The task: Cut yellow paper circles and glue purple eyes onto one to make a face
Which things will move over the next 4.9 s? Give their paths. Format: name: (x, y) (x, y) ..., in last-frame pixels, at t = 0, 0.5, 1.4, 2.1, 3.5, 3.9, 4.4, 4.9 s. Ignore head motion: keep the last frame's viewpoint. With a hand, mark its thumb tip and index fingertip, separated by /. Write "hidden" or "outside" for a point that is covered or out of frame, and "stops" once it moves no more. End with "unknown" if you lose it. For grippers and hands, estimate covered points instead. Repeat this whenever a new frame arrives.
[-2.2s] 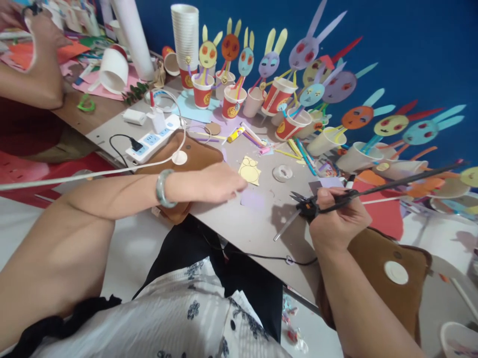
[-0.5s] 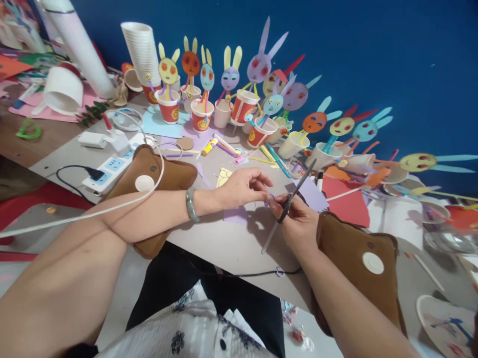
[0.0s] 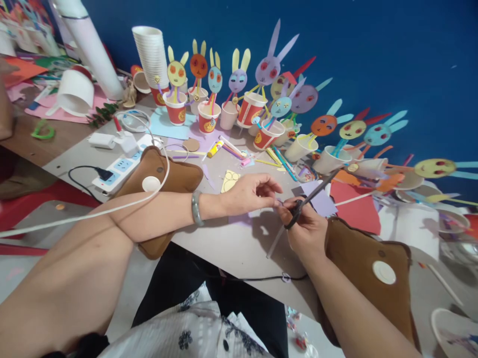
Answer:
black-handled scissors: (305, 202) (317, 202) (324, 204) (323, 205) (315, 200) (305, 195) (285, 200) (282, 201)
small purple paper circle: (280, 204) (282, 204) (283, 205) (282, 206) (266, 145) (271, 163) (277, 175) (280, 182)
left hand: (282, 203)/(280, 192) (297, 209)/(274, 205) (297, 212)/(275, 207) (293, 210)/(273, 205) (262, 143)/(255, 148) (271, 162)/(256, 162) (286, 174)/(269, 172) (288, 178)/(269, 178)
right hand: (277, 206)/(281, 209) (282, 204)/(285, 210) (287, 205)/(287, 210) (288, 205)/(286, 211) (295, 206)/(282, 216) (281, 206)/(279, 209) (272, 217)/(270, 221) (270, 219)/(273, 227)

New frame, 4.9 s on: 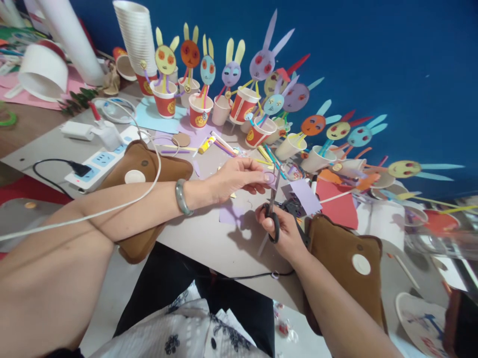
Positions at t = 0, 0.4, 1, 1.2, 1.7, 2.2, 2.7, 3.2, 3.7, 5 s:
left hand: (280, 177)/(261, 176) (276, 177)/(259, 176) (276, 177)/(260, 175) (277, 179)/(261, 177) (277, 180)/(263, 183) (274, 178)/(262, 179) (273, 176)/(260, 176) (274, 175)/(259, 176) (273, 181)/(262, 181) (269, 175)/(259, 174)

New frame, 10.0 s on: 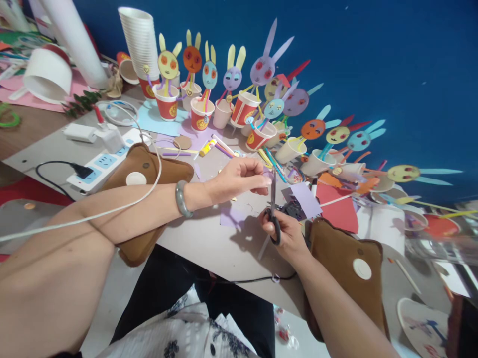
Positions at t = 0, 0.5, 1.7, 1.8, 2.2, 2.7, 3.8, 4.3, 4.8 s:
left hand: (279, 182)/(259, 182) (281, 188)/(260, 185) (278, 186)/(258, 185) (277, 184)/(259, 184) (275, 181)/(260, 184) (281, 183)/(261, 183) (271, 189)/(259, 185) stops

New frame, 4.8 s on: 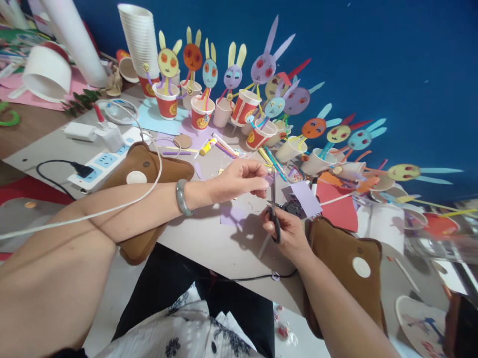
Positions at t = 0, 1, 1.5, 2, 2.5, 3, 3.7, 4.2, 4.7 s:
black-handled scissors: (273, 201) (273, 201) (273, 201) (274, 201) (274, 201) (275, 201) (274, 202) (292, 199) hidden
small purple paper circle: (269, 180) (269, 180) (269, 180) (269, 180) (268, 178) (268, 175) (270, 172) (260, 151) (260, 144)
left hand: (274, 185)/(261, 183) (277, 186)/(263, 184) (276, 187)/(262, 184) (280, 185)/(263, 183) (280, 184)/(261, 182) (266, 159)/(265, 179) (268, 173)/(261, 174) (260, 151)/(254, 155) (259, 143)/(253, 147)
right hand: (259, 220)/(269, 229) (258, 220)/(269, 229) (259, 221)/(268, 229) (259, 221)/(269, 228) (261, 220)/(269, 229) (260, 219)/(269, 228) (262, 219)/(265, 225) (279, 217)/(275, 223) unknown

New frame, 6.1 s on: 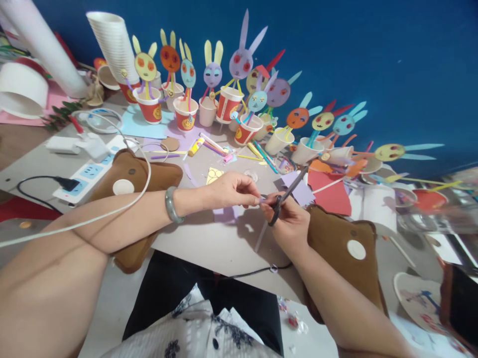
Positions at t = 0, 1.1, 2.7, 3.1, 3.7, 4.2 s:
black-handled scissors: (285, 197) (229, 177) stops
small purple paper circle: (262, 200) (250, 163) stops
left hand: (261, 203)/(258, 200) (250, 163)/(245, 164) stops
right hand: (262, 203)/(266, 207) (288, 176)/(287, 178) (291, 159)/(299, 165) unknown

